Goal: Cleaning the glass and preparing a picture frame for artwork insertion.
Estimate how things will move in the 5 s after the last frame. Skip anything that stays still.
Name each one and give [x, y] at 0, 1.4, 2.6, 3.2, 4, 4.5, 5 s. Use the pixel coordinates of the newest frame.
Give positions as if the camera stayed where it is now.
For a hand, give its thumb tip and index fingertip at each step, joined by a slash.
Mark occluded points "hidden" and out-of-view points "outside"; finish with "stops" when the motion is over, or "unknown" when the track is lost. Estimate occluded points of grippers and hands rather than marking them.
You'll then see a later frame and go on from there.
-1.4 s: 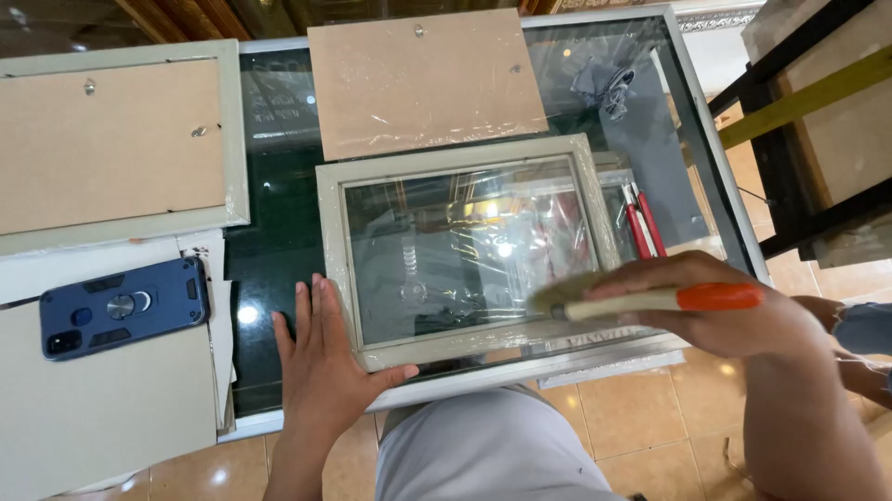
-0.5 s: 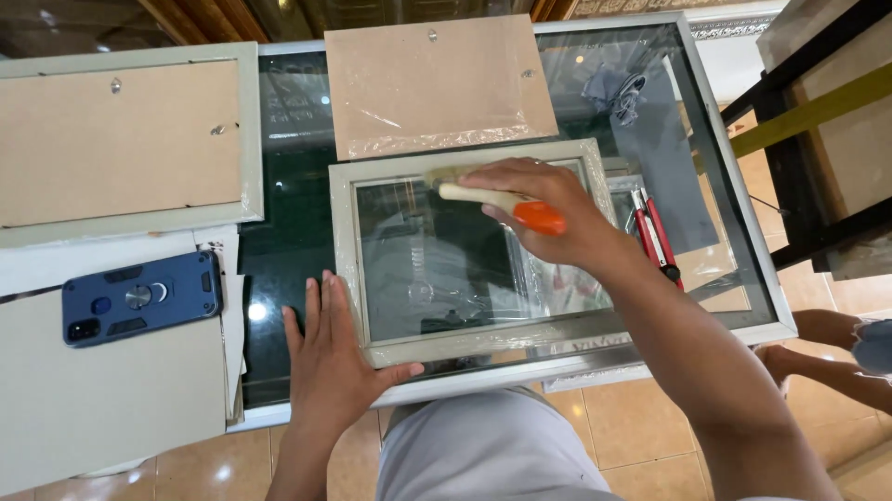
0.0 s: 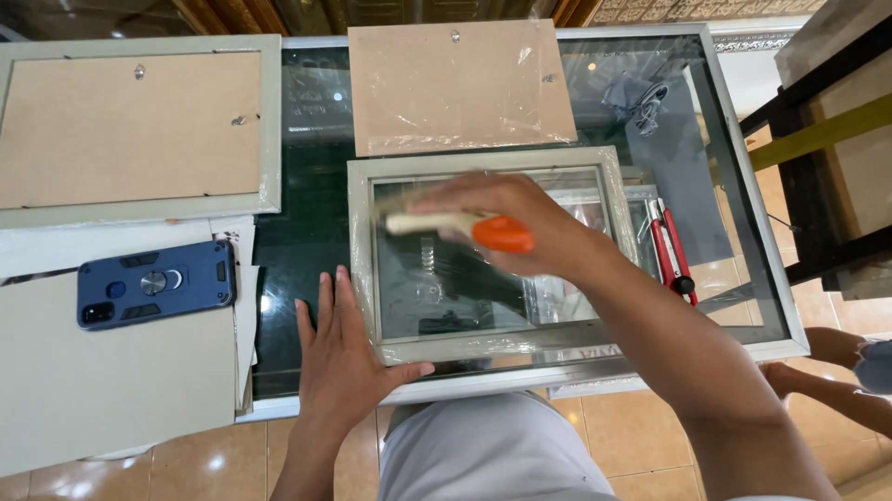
paintbrush with orange-tipped handle: [439, 221] [669, 163] [724, 222] [727, 215] stops
small blue-grey cloth: [637, 102] [637, 102] [637, 102] [629, 99] [431, 206] [371, 272] [470, 284]
left hand: [436, 374]/[337, 268] [437, 373]/[354, 273] [439, 370]/[347, 269] [363, 241]/[339, 201] [352, 208]/[347, 179] [350, 206]/[339, 178] [390, 246]/[369, 214]
right hand: [442, 242]/[408, 210] [655, 164]/[655, 133] [699, 192]/[733, 201] [623, 102]/[621, 88] [460, 215]/[442, 183] [414, 293]/[375, 274] [478, 291]/[484, 264]

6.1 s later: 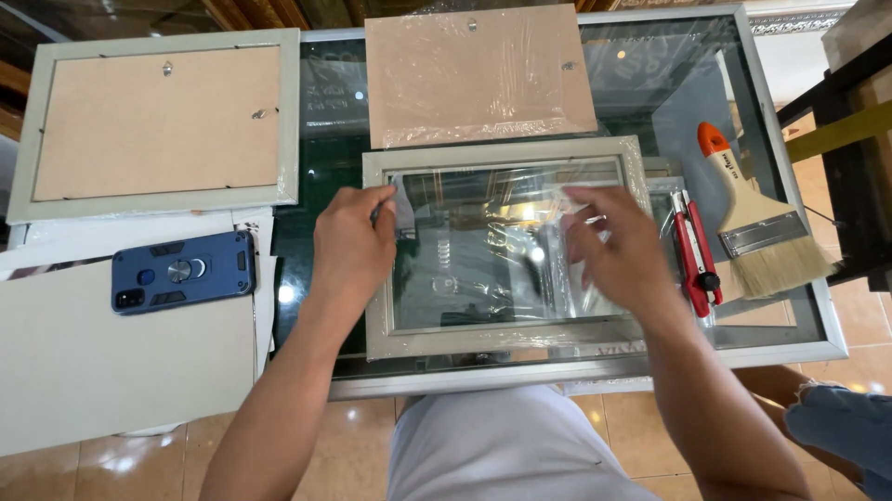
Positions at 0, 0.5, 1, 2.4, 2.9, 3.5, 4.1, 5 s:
small blue-grey cloth: [400, 209] [403, 176] [492, 173] [626, 221] [639, 282] [474, 302] [479, 259] [576, 270]
left hand: [390, 208]/[392, 190] [424, 212]/[406, 177] [504, 213]/[498, 181] [593, 253]/[605, 253] [603, 290]/[614, 298] [438, 307]/[462, 321] [485, 277]/[479, 252] [430, 360]/[356, 267]
right hand: [566, 223]/[566, 194] [630, 166]/[637, 149] [637, 168]/[643, 152] [630, 171]/[637, 161] [629, 172]/[639, 149] [626, 165]/[634, 144] [496, 303]/[495, 243] [605, 286]/[582, 270]

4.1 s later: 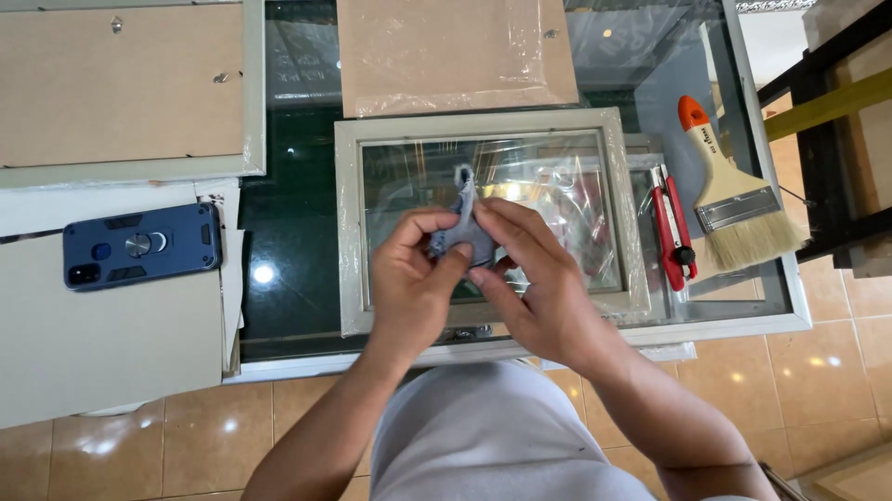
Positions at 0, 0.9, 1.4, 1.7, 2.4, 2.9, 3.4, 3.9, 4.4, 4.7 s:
small blue-grey cloth: [463, 230] [562, 245] [367, 249] [550, 176] [370, 160] [380, 277] [582, 159] [399, 170] [397, 286] [430, 184]
left hand: [469, 249]/[463, 223] [413, 336]/[336, 240] [414, 338]/[328, 243] [414, 340]/[330, 240] [410, 339]/[332, 245] [410, 340]/[331, 245] [344, 202]/[326, 157] [347, 176]/[340, 135] [347, 176]/[337, 135] [387, 136]/[370, 122]
right hand: [480, 274]/[479, 211] [590, 261]/[568, 244] [395, 279]/[371, 257] [563, 185]/[554, 157] [405, 176]/[373, 142] [420, 302]/[371, 285] [602, 169]/[587, 135] [435, 189]/[396, 157] [440, 294]/[386, 283] [459, 188]/[419, 178]

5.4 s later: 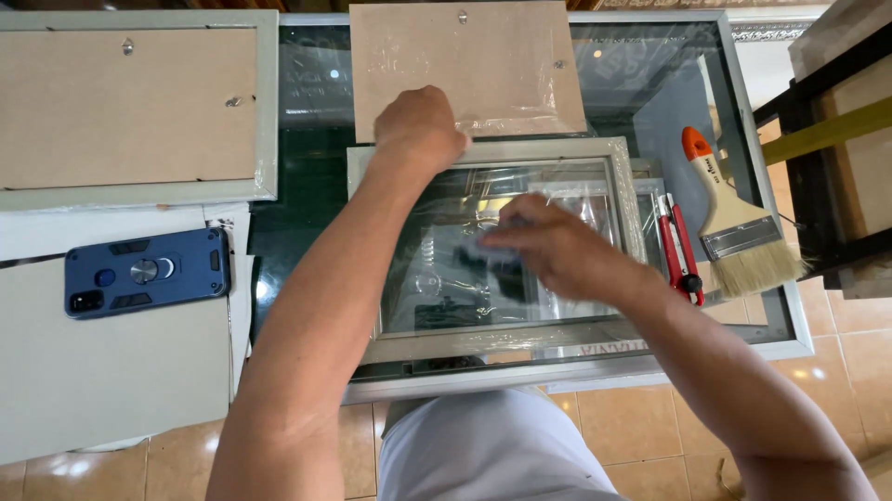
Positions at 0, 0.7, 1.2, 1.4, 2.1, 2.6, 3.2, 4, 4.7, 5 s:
small blue-grey cloth: [498, 248] [522, 296] [554, 258] [573, 254] [568, 297] [417, 183] [400, 174] [553, 158] [604, 159] [624, 204]
left hand: [463, 140]/[434, 122] [508, 140]/[481, 124] [554, 145]/[518, 128] [562, 143]/[524, 124] [565, 133]/[527, 124] [392, 157]/[393, 140] [416, 201]/[386, 161] [572, 203]/[565, 159] [582, 187]/[619, 169] [595, 226]/[625, 224]
right hand: [521, 251]/[478, 243] [560, 310]/[515, 303] [585, 283]/[543, 264] [600, 268]/[566, 252] [600, 312]/[573, 297] [423, 196]/[438, 160] [624, 150]/[649, 123] [640, 161]/[637, 149] [634, 167]/[640, 147] [627, 165]/[638, 147]

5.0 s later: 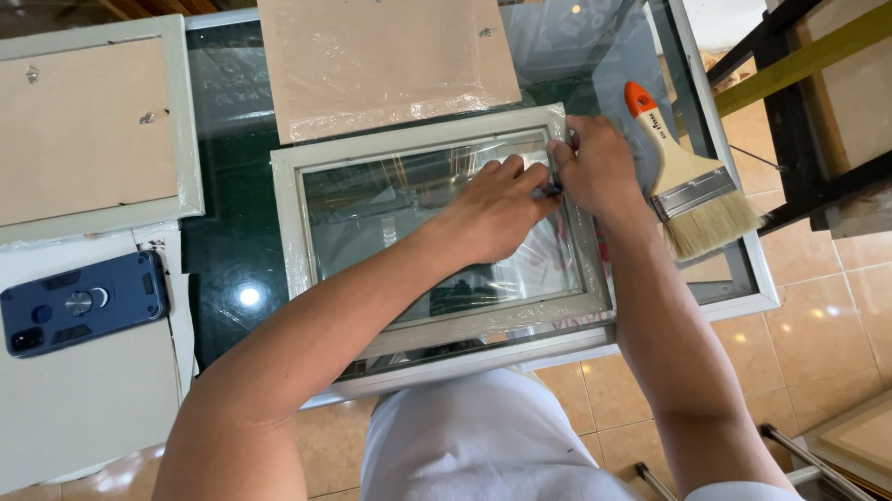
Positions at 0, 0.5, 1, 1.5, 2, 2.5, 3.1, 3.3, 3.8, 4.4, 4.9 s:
small blue-grey cloth: [549, 186] [564, 256] [504, 279] [347, 265] [467, 256] [543, 238] [389, 264] [329, 290] [554, 184] [323, 280] [451, 174]
left hand: [523, 212]/[555, 206] [561, 283]/[550, 282] [462, 309]/[512, 309] [335, 289]/[356, 243] [407, 333]/[369, 236] [382, 363]/[289, 272] [379, 365]/[278, 276] [379, 366]/[277, 280] [381, 369]/[269, 279] [380, 369]/[269, 278] [382, 372]/[281, 281]
right hand: [556, 144]/[566, 124] [554, 144]/[565, 124] [550, 142]/[558, 122] [528, 167]/[543, 123] [485, 279]/[448, 228] [558, 276]/[537, 246] [411, 300]/[382, 277] [353, 332]/[322, 290] [561, 198]/[559, 161] [339, 279]/[322, 253] [459, 194]/[457, 163]

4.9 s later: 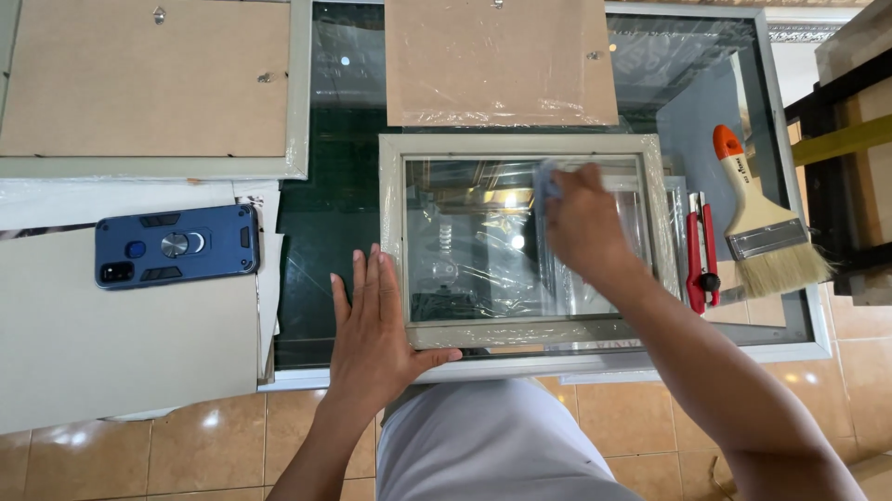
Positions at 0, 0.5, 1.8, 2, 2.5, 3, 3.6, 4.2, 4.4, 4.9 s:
small blue-grey cloth: [549, 185] [420, 212] [475, 165] [523, 172] [627, 179] [609, 176] [454, 214] [551, 180] [448, 172] [410, 285]
left hand: [463, 362]/[380, 256] [460, 360]/[385, 258] [400, 180]/[396, 140] [399, 180]/[397, 141] [401, 181]/[395, 143] [396, 179]/[377, 141] [399, 179]/[382, 144] [398, 178]/[381, 138] [392, 178]/[380, 140] [391, 175]/[375, 138]
right hand: [553, 205]/[556, 176] [447, 221]/[416, 200] [480, 202]/[476, 163] [541, 204]/[535, 166] [633, 194]/[629, 171] [619, 202]/[608, 181] [488, 232]/[473, 205] [535, 199]/[553, 178] [460, 196]/[452, 167] [436, 301]/[406, 279]

